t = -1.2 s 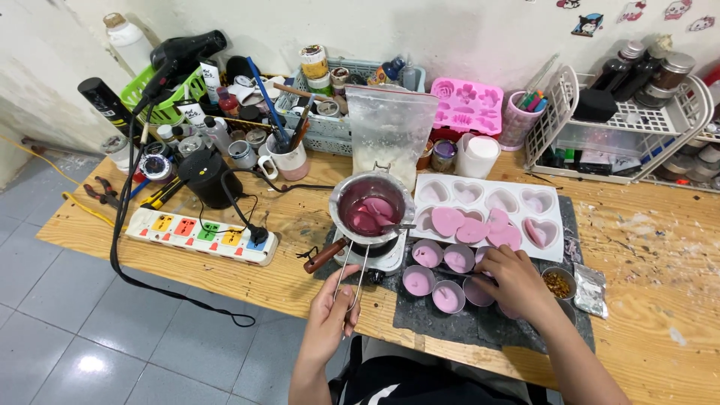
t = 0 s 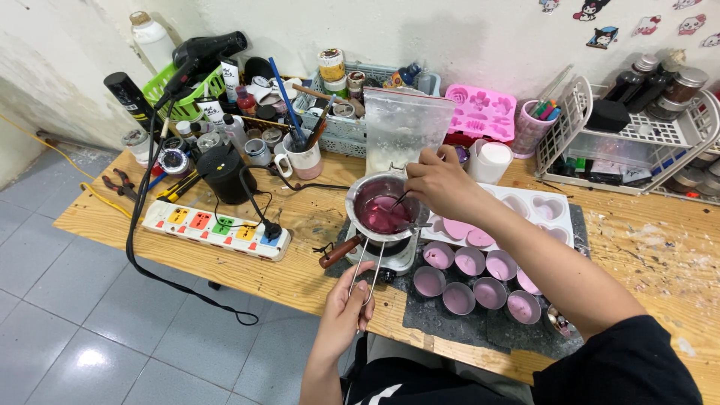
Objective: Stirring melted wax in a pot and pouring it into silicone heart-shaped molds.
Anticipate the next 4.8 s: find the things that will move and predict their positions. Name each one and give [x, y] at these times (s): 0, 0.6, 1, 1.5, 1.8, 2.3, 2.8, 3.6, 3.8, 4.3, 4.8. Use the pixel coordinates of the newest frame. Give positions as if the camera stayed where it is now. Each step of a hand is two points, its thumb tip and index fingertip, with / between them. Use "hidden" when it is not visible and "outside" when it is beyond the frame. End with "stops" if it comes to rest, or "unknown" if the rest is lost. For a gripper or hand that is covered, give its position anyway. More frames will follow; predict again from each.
metal tweezers: [402, 197] [442, 188] [451, 189] [516, 206] [636, 235] [618, 236] [625, 247] [599, 269] [580, 243] [572, 234] [538, 221]
right hand: [413, 197]/[410, 194] [457, 188]/[456, 180] [466, 191]/[465, 186] [534, 214]/[537, 205] [650, 248]/[654, 244] [616, 240]/[618, 238] [628, 258]/[633, 252] [594, 274]/[603, 263] [581, 256]/[589, 249] [575, 249]/[579, 239] [549, 238]/[544, 224]

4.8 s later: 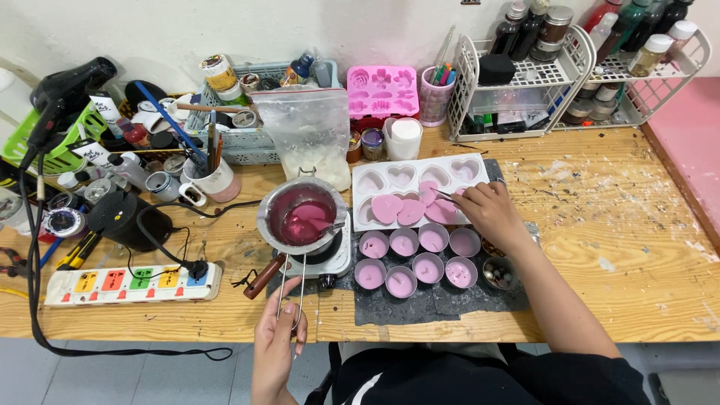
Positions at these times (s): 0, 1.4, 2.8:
metal tweezers: [447, 196] [324, 189] [408, 207]
pink wax heart piece: [429, 191] [310, 223] [309, 223]
metal stirring spoon: [327, 227] [325, 235] [315, 238]
right hand: [461, 209]/[454, 197] [337, 187]/[336, 179] [327, 240]/[321, 234]

